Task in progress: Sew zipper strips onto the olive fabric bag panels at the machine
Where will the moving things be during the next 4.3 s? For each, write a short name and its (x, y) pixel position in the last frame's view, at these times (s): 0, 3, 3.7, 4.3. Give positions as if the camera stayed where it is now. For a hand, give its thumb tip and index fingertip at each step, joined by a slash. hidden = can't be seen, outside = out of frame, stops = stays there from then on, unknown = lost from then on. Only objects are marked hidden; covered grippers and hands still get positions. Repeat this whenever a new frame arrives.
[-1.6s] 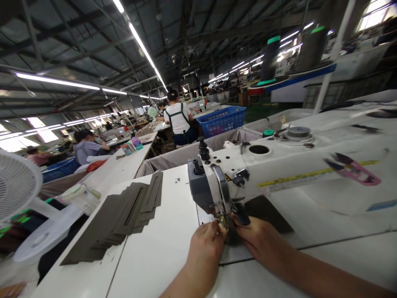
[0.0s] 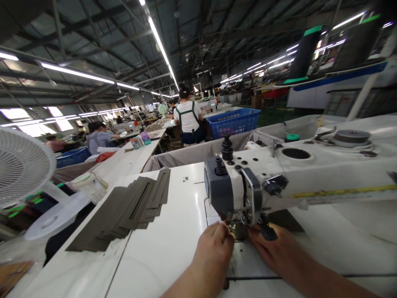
olive fabric bag panel with gold zipper: (270, 225) (315, 296) (307, 283) (316, 287)
left hand: (232, 235)/(234, 241) (235, 249)/(240, 243) (233, 242)/(239, 242) (238, 239)/(240, 239)
right hand: (252, 234)/(239, 235) (286, 228)/(282, 233) (252, 246)/(240, 235) (248, 243)/(237, 230)

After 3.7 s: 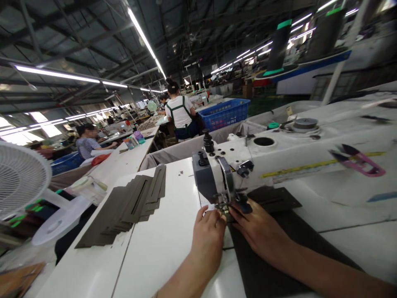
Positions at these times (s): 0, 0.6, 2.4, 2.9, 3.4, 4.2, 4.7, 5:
olive fabric bag panel with gold zipper: (279, 244) (286, 246) (251, 265) (252, 265) (258, 271) (271, 271) (270, 259) (278, 255)
left hand: (223, 222)/(229, 221) (227, 218)/(229, 218) (226, 260)/(234, 255) (227, 254)/(236, 239) (230, 258)/(244, 248) (220, 226)/(226, 228) (230, 261)/(240, 248) (235, 260)/(240, 228)
right hand: (238, 222)/(229, 215) (236, 221)/(227, 212) (253, 255)/(257, 273) (276, 277)/(257, 258) (283, 256)/(266, 254) outside (267, 224)/(258, 212) (266, 199)/(270, 205)

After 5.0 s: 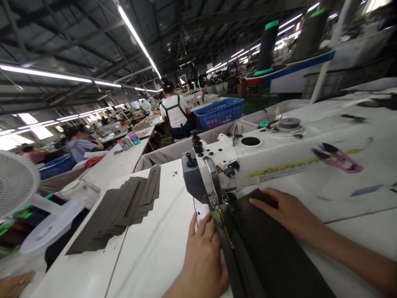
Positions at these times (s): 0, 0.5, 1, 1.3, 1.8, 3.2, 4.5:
olive fabric bag panel with gold zipper: (267, 252) (259, 245) (259, 246) (261, 247) (260, 244) (261, 250) (264, 239)
left hand: (226, 260)/(231, 228) (222, 258)/(227, 229) (220, 251)/(220, 219) (218, 253)/(224, 225) (220, 256)/(225, 227) (215, 248)/(229, 228) (220, 242)/(228, 233)
right hand: (256, 198)/(261, 203) (236, 223)/(227, 213) (240, 241)/(235, 239) (234, 240)/(226, 243) (241, 235)/(233, 243) (241, 251)/(224, 225) (256, 280)/(234, 271)

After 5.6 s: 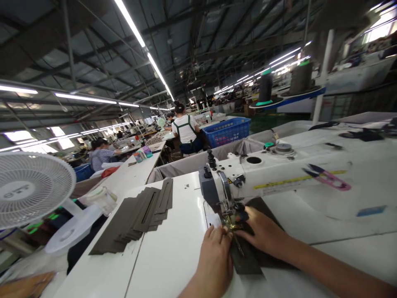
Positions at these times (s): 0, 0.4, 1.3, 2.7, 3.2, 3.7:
olive fabric bag panel with gold zipper: (256, 238) (258, 238) (261, 235) (258, 223) (256, 216) (255, 216)
left hand: (228, 255)/(235, 236) (233, 251)/(239, 236) (229, 248)/(236, 235) (232, 239)/(235, 237) (225, 225)/(229, 228) (226, 228)/(230, 229)
right hand: (236, 227)/(236, 225) (235, 223)/(238, 226) (243, 236)/(235, 228) (251, 243)/(234, 235) (242, 226)/(229, 222) (245, 224)/(229, 222)

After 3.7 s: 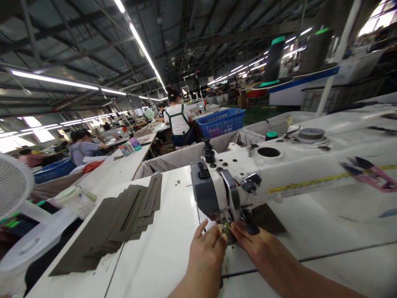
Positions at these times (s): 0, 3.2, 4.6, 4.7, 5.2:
olive fabric bag panel with gold zipper: (261, 222) (290, 274) (282, 260) (282, 258) (276, 252)
left hand: (224, 238)/(229, 238) (217, 247)/(222, 238) (221, 234)/(227, 235) stops
right hand: (249, 233)/(228, 230) (258, 217)/(256, 214) (238, 229)/(228, 234) stops

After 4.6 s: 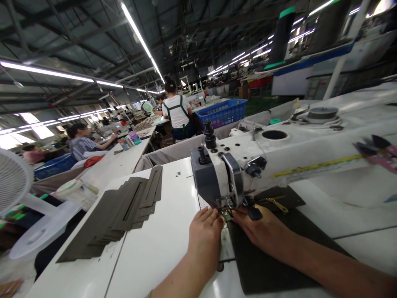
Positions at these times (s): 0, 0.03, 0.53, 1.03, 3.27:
olive fabric bag panel with gold zipper: (282, 244) (282, 243) (276, 237) (276, 228) hidden

